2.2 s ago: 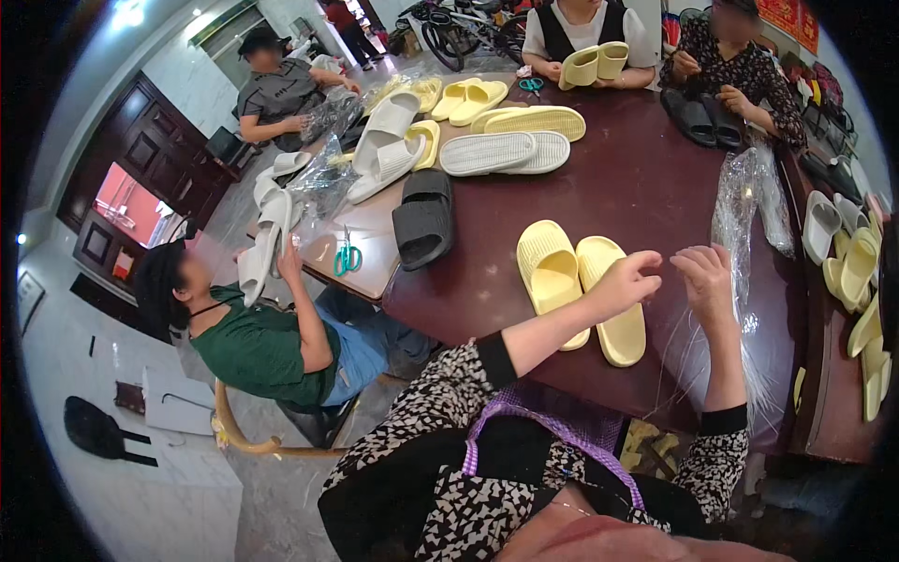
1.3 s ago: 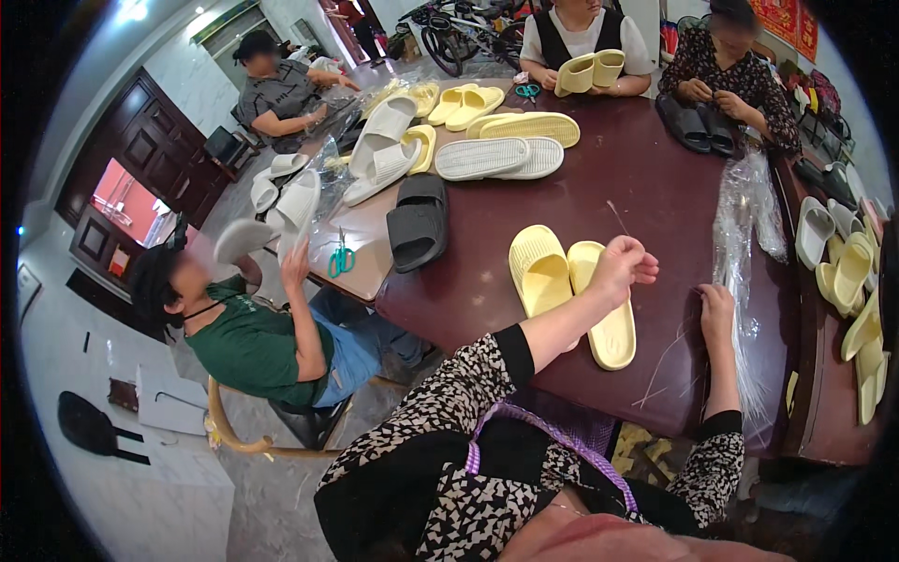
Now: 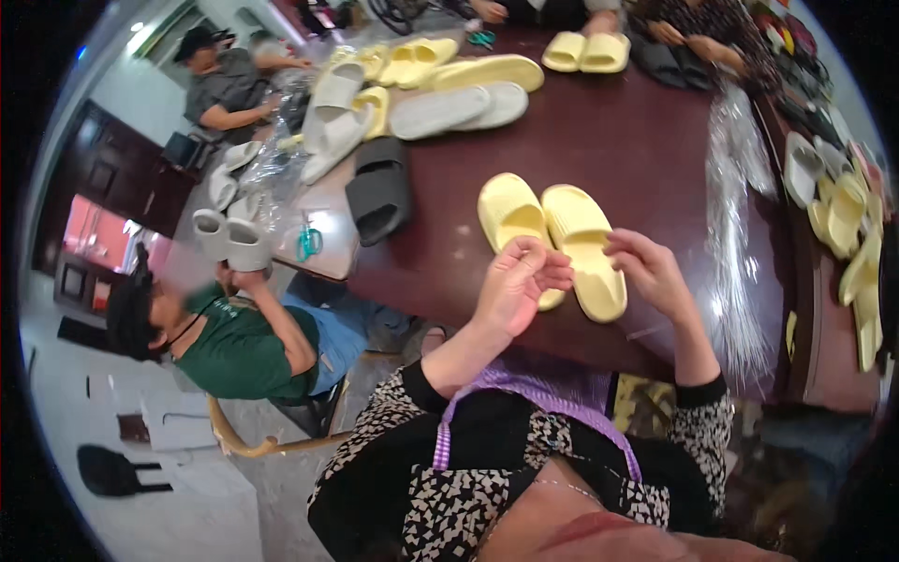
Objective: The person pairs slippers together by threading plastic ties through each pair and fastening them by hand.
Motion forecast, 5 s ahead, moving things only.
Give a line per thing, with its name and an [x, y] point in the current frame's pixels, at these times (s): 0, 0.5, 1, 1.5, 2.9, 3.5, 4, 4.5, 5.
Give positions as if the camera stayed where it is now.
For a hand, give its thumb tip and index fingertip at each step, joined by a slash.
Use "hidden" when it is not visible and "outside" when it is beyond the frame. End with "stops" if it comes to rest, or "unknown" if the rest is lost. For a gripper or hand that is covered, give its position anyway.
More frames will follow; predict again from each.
yellow slipper (left foot): [517, 232] [517, 232] [517, 232] [517, 232] [517, 232] [517, 232] [517, 232] [537, 279] [522, 307]
thin clear plastic tie: [590, 267] [628, 246] [614, 323] [579, 295] [580, 192] [543, 181] [525, 186] [528, 202] [555, 203]
left hand: [538, 248]/[543, 250] [564, 282]/[569, 284] [544, 289]/[549, 291] [553, 253]/[555, 258] [549, 237]/[552, 237] [545, 236]/[546, 228] [550, 247]/[554, 240] [553, 258]/[558, 261] [546, 263]/[553, 268]
right hand: [622, 255]/[612, 232] [627, 257]/[620, 251] [634, 301]/[633, 299] [611, 260]/[615, 265] [594, 200]/[603, 199] [558, 190]/[558, 188] [534, 196]/[534, 195] [539, 210]/[540, 209] [561, 184]/[557, 182]

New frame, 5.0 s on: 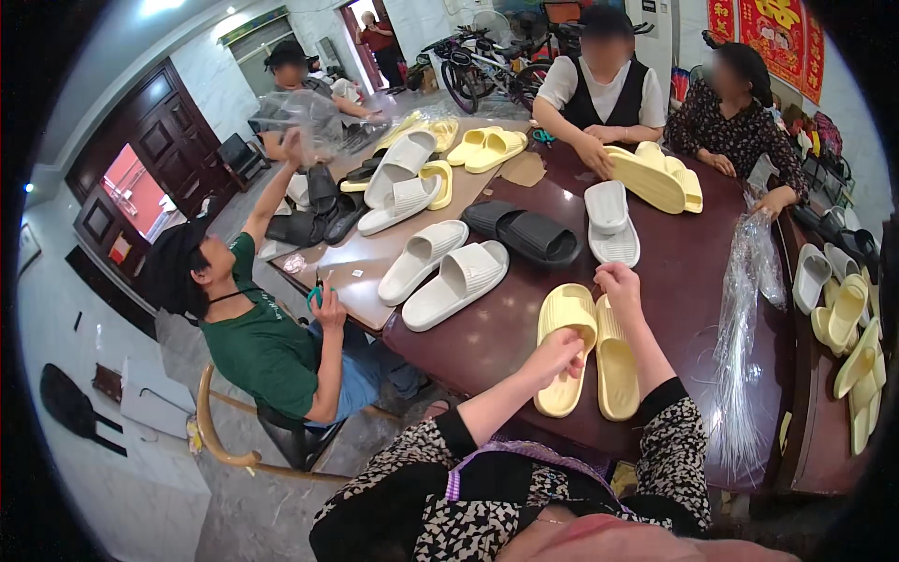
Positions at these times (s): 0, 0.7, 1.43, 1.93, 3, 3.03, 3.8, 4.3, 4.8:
thin clear plastic tie: [594, 289] [589, 291] [588, 284] [590, 262] [588, 279] stops
left hand: [578, 338]/[584, 344] [590, 301]/[590, 302] [582, 286]/[585, 287] [579, 274]/[582, 274] [572, 281]/[575, 281] [571, 282]/[574, 281] [572, 280]/[576, 281] [577, 273]/[579, 274] [583, 281]/[584, 282]

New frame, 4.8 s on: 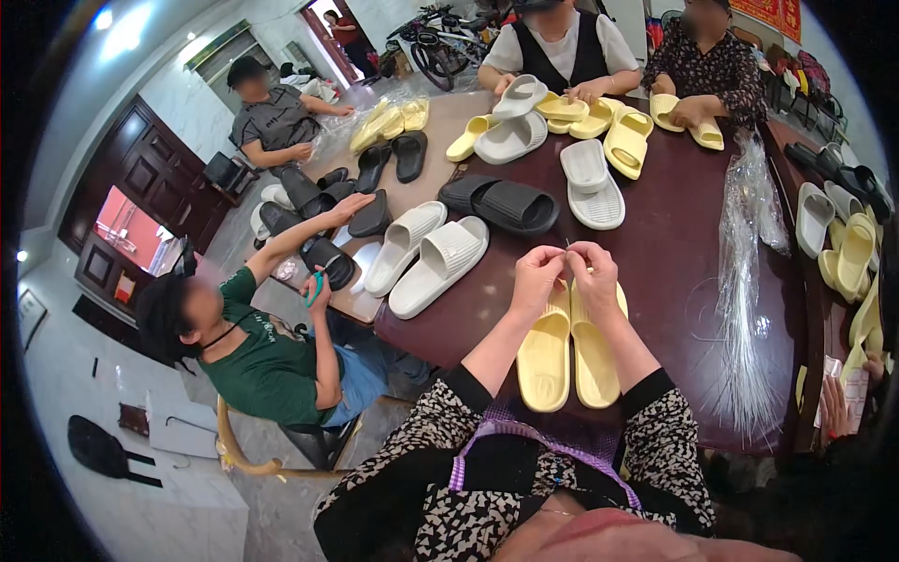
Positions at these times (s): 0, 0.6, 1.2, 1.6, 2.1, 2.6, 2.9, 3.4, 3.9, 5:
left hand: [563, 255]/[565, 255] [565, 258]/[569, 258] [567, 246]/[571, 247] [562, 240]/[563, 240] [561, 240]/[560, 244] [554, 241]/[553, 243] [559, 257]/[560, 259] [561, 258]/[563, 261] [561, 262]/[562, 266] [542, 253]/[545, 256]
right hand: [571, 256]/[571, 251] [571, 256]/[571, 254] [576, 240]/[574, 235] [579, 244]/[578, 244] [572, 252]/[575, 257] [568, 249]/[570, 252] [572, 264]/[572, 267] [571, 267]/[572, 268] [570, 267]/[571, 270] [568, 257]/[569, 256]

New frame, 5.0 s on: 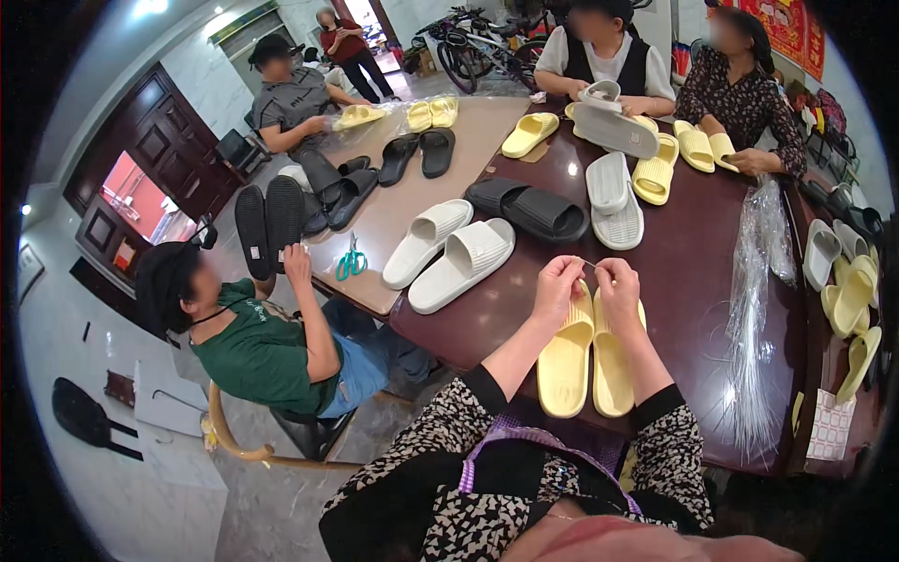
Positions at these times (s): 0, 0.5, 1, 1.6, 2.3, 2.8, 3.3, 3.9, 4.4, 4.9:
yellow slipper (left foot): [566, 348] [566, 348] [566, 348] [566, 348] [564, 346] [612, 339] [873, 338] [842, 245] stops
yellow slipper (right foot): [614, 351] [614, 351] [614, 351] [613, 338] [611, 329] [662, 293] [856, 333] [857, 263] hidden hidden
white slipper (left foot): [618, 219] [618, 219] [618, 219] [618, 219] [618, 219] [618, 219] [618, 219] [618, 219] [618, 214] [575, 224]
white slipper (right foot): [608, 184] [608, 184] [608, 184] [608, 184] [608, 184] [608, 184] [608, 184] [608, 184] [608, 184] [641, 188]
left hand: [578, 260]/[580, 263] [567, 260]/[563, 245] [531, 295]/[529, 282] [534, 296]/[534, 285] [526, 294]/[527, 284] [550, 275]/[550, 265] [567, 275]/[565, 265] [612, 261]/[613, 232] [613, 235]/[625, 203] [553, 248]/[557, 229]
right hand: [602, 266]/[603, 265] [621, 259]/[621, 256] [620, 338]/[622, 333] [588, 344]/[597, 328] [582, 328]/[596, 323] [643, 310]/[646, 298] unknown

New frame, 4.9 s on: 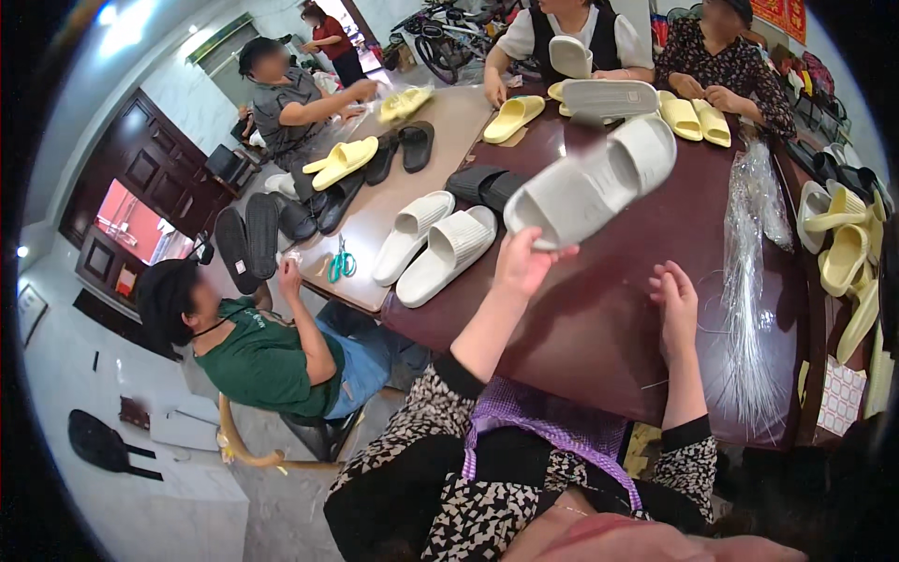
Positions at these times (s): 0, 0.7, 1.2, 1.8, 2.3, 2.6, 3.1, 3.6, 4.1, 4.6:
white slipper (left foot): [562, 204] [556, 309] [533, 289] [589, 282] stops
white slipper (right foot): [627, 163] [630, 284] [658, 286] [645, 296] stops
thin clear plastic tie: hidden hidden hidden hidden [737, 318] [716, 284] [707, 315] [705, 311] [611, 283] [623, 302]
left hand: [537, 227]/[541, 209] [509, 327]/[522, 309] [460, 288]/[465, 276] [584, 222]/[579, 209] [637, 282]/[642, 264] [660, 311]/[670, 296] [695, 319]/[706, 314] [688, 302]/[690, 302] [589, 282]/[590, 283] [594, 294]/[595, 293]
right hand: [666, 275]/[663, 266] [678, 274]/[659, 272] [716, 274]/[700, 267] [691, 258]/[697, 247] [747, 328]/[749, 322] [714, 297]/[714, 290] [707, 330]/[709, 320] [722, 294]/[728, 280] [738, 300]/[747, 284] [678, 298]/[679, 278]

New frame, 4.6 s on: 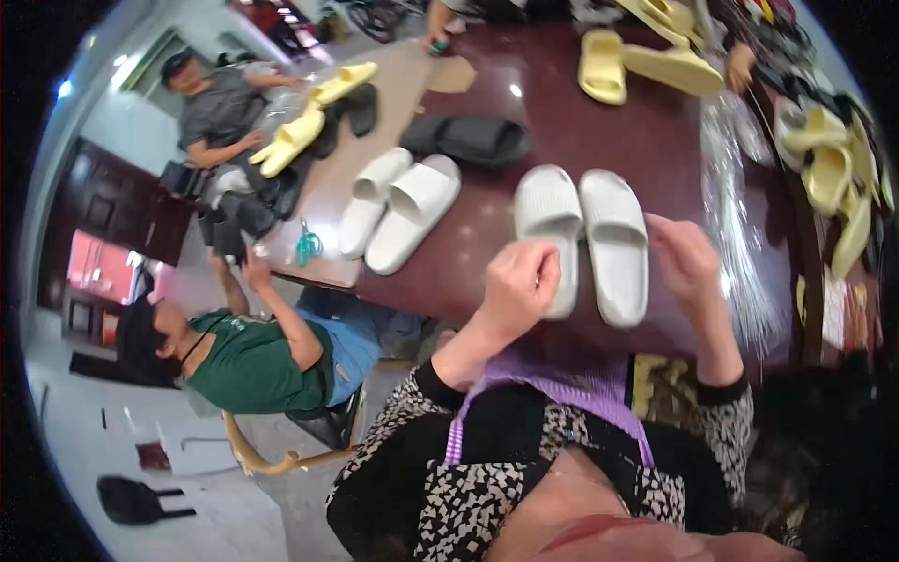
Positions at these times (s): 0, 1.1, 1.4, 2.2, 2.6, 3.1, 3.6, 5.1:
white slipper (left foot): [548, 236] [548, 236] [548, 236] [548, 236] [548, 236] [548, 236] [548, 236] [559, 257]
thin clear plastic tie: [587, 259] [614, 307] [615, 253] [613, 150] [612, 168] [592, 169] [598, 166] [527, 186]
left hand: [550, 253]/[550, 252] [583, 303]/[587, 298] [600, 272]/[596, 271] [603, 247]/[601, 248] [606, 275]/[600, 276] [583, 283]/[581, 283] [598, 282]/[598, 277] [570, 256]/[572, 251]
right hand: [657, 244]/[654, 220] [646, 283]/[648, 281] [633, 238]/[631, 231] [633, 163]/[634, 158] [624, 177]/[623, 177] [608, 176]/[610, 175] [611, 175]/[612, 173] [542, 190]/[546, 190]

